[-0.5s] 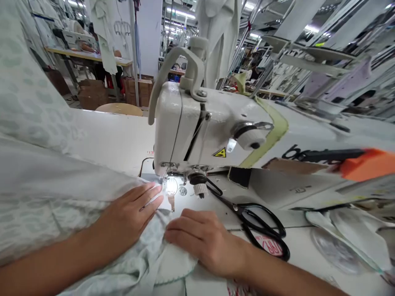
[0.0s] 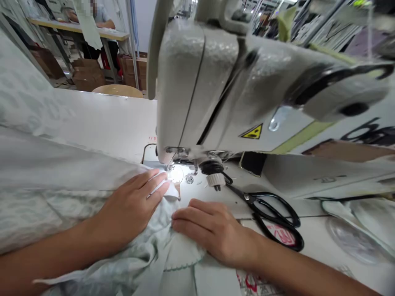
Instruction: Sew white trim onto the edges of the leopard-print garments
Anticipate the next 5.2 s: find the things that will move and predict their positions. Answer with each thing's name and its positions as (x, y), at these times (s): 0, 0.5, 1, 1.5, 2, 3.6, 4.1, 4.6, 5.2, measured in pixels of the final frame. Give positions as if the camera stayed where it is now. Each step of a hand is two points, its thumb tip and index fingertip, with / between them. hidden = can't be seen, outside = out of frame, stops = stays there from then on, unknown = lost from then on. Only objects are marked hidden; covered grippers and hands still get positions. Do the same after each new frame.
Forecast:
leopard-print garment: (68, 210) outside outside outside outside outside outside (2, 238) (40, 204)
white trim strip: (185, 259) outside hidden hidden hidden hidden outside outside (213, 257)
left hand: (157, 197)/(171, 185) (192, 286)/(196, 241) (123, 291)/(153, 247) unknown
right hand: (184, 229)/(172, 225) (215, 267)/(229, 292) unknown

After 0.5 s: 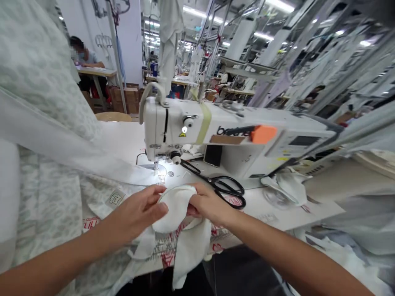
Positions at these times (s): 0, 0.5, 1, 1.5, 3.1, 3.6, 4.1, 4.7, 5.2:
leopard-print garment: (65, 201) (65, 201) (65, 201) (65, 201) (37, 216) (48, 211) (57, 207) (78, 187) (80, 185)
white trim strip: (185, 226) (154, 252) (152, 239) hidden hidden outside (186, 263) (188, 212) (186, 209)
left hand: (168, 198)/(173, 192) (139, 195)/(149, 181) (137, 192)/(150, 182) unknown
right hand: (182, 200)/(187, 207) (149, 261)/(158, 205) (147, 220)/(147, 221) unknown

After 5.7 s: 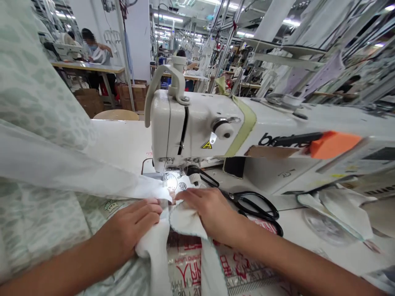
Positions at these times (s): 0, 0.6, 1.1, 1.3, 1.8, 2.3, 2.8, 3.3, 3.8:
leopard-print garment: (62, 214) (80, 213) (79, 214) (74, 214) (74, 214) (72, 217) (74, 216) (85, 207) (101, 200)
white trim strip: (201, 238) (204, 258) (201, 235) (195, 228) (195, 231) (195, 232) (195, 233) (189, 231) (186, 234)
left hand: (154, 223)/(162, 224) (160, 207)/(162, 204) (159, 199)/(159, 201) (159, 197)/(158, 200) (156, 193)/(156, 198) (156, 193)/(154, 200) (155, 194)/(154, 201) (155, 193)/(157, 200) (147, 192)/(157, 197)
right hand: (183, 215)/(173, 208) (185, 230)/(174, 222) (175, 191)/(174, 191) (167, 193)/(171, 190) (172, 193)/(174, 193) unknown

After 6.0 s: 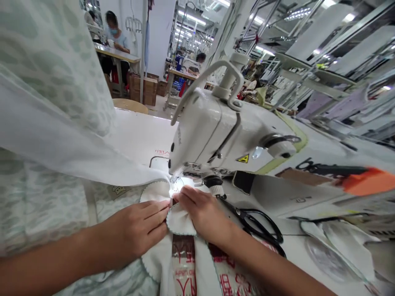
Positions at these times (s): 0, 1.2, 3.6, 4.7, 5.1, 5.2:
leopard-print garment: (74, 201) (90, 192) (49, 236) (54, 255) (62, 250) (58, 250)
white trim strip: (162, 243) (167, 243) (161, 286) outside outside outside
left hand: (162, 229)/(168, 227) (162, 227)/(176, 220) (135, 241)/(140, 237) outside outside/(175, 293) outside/(171, 288)
right hand: (179, 203)/(173, 198) (190, 199)/(176, 193) outside outside outside outside/(196, 277)

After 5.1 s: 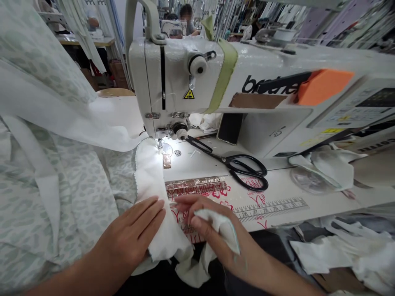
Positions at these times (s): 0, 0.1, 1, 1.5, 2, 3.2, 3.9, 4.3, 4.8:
leopard-print garment: (74, 189) (71, 189) (76, 186) (75, 186) (76, 180) (99, 151) (95, 150) (108, 147) (97, 150)
white trim strip: (164, 230) (163, 231) (155, 221) (160, 226) (158, 222) (155, 184) (152, 186) (155, 186) (157, 184)
left hand: (153, 225)/(166, 212) (154, 218)/(164, 210) (146, 233)/(165, 219) (158, 218)/(166, 211) (148, 213)/(164, 202) (153, 170)/(166, 164) (154, 167)/(165, 165) (150, 174)/(163, 172) (154, 175)/(166, 172)
right hand: (191, 221)/(185, 224) (189, 203)/(177, 197) (179, 224)/(166, 209) (179, 218)/(168, 206) (174, 222)/(171, 217) (168, 208)/(165, 211) (172, 196)/(164, 196) (173, 198)/(163, 194) (175, 190)/(164, 191)

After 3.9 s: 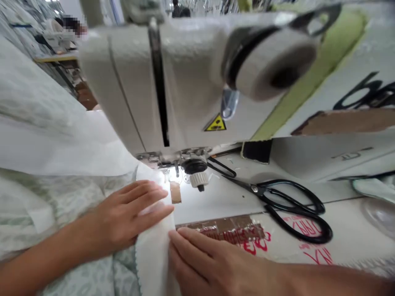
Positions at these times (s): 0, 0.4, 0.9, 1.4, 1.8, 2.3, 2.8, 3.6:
leopard-print garment: (68, 206) (89, 198) (73, 204) (82, 183) (87, 178) (73, 202) (67, 199) (100, 219)
white trim strip: (153, 251) (159, 250) (161, 245) (156, 226) (163, 233) (166, 244) (159, 228) (167, 214)
left hand: (156, 218)/(172, 208) (150, 231)/(169, 219) (156, 232)/(173, 219) (150, 195)/(166, 191) (151, 215)/(164, 200) (155, 234)/(171, 217) (149, 203)/(162, 194) (137, 131)/(140, 128)
right hand: (185, 274)/(172, 265) (186, 280)/(171, 258) (189, 264)/(173, 253) (174, 235)/(171, 229) (181, 229)/(172, 217) (189, 232)/(170, 209) (191, 207)/(165, 188) (192, 206)/(163, 191)

